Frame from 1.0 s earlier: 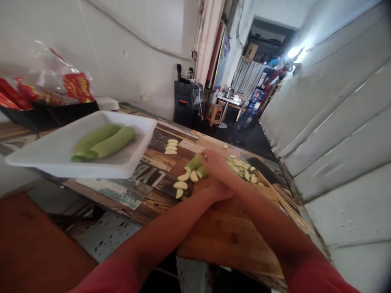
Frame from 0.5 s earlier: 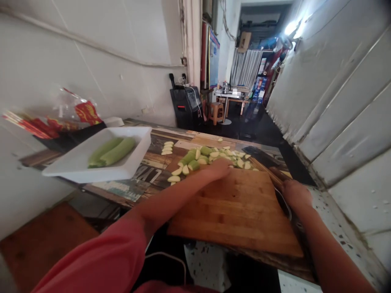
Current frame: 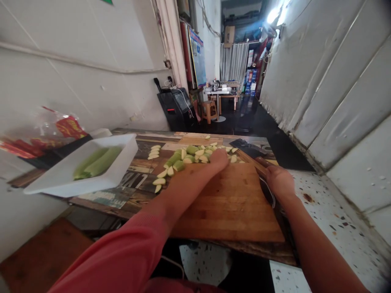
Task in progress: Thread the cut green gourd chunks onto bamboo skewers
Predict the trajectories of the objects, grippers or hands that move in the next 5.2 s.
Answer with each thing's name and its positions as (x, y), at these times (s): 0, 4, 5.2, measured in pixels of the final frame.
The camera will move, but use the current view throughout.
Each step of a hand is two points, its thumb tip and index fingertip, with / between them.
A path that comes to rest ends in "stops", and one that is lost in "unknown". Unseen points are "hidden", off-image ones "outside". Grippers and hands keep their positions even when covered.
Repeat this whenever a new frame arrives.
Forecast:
left hand: (228, 159)/(227, 159) (203, 150)/(200, 149) (206, 151)/(206, 150)
right hand: (268, 169)/(266, 174) (202, 168)/(206, 173) (203, 167)/(210, 175)

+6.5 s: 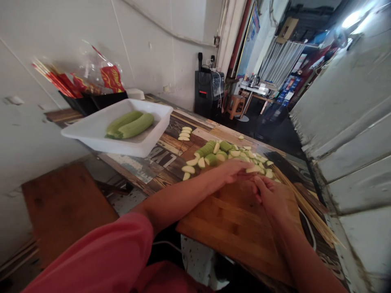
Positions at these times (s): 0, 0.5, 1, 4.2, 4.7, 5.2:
thin bamboo skewer: (263, 200) (261, 198) (263, 198) (251, 192) stops
right hand: (251, 175)/(254, 184) (252, 179)/(255, 190) (253, 176)/(255, 190) (245, 183)/(242, 189) stops

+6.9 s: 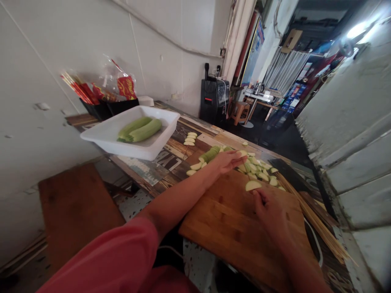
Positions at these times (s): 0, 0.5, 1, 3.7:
thin bamboo skewer: (258, 198) (257, 197) (256, 196) (280, 186)
green gourd chunk: (253, 186) (252, 184) (252, 183) (280, 180)
green gourd chunk: (243, 154) (242, 154) (242, 153) (279, 172)
right hand: (254, 191)/(248, 194) (250, 188)/(249, 195) (249, 188)/(250, 195) (276, 180)/(273, 182)

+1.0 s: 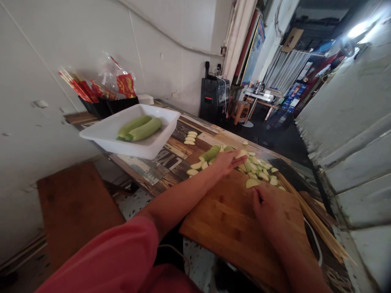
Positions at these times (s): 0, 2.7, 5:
thin bamboo skewer: (257, 195) (281, 186) (259, 191)
green gourd chunk: (252, 183) (281, 179) (256, 184)
green gourd chunk: (243, 153) (280, 172) (252, 176)
left hand: (239, 151)/(240, 151) (243, 166)/(251, 169) (236, 150)/(240, 148)
right hand: (249, 188)/(251, 195) (277, 180)/(273, 182) (256, 190)/(253, 196)

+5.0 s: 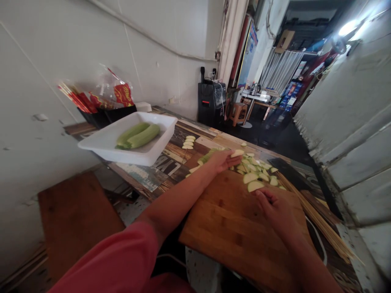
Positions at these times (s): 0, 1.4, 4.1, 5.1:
thin bamboo skewer: (258, 192) (254, 193) (289, 182) (260, 188)
green gourd chunk: (255, 186) (250, 186) (289, 178) (260, 184)
green gourd chunk: (250, 177) (247, 177) (289, 170) (255, 175)
green gourd chunk: (238, 153) (239, 156) (289, 163) (251, 167)
left hand: (234, 152)/(237, 150) (238, 152)/(240, 152) (243, 170)/(249, 166) (236, 152)/(240, 149)
right hand: (256, 191)/(253, 198) (250, 190)/(249, 197) (284, 179)/(280, 182) (259, 188)/(257, 197)

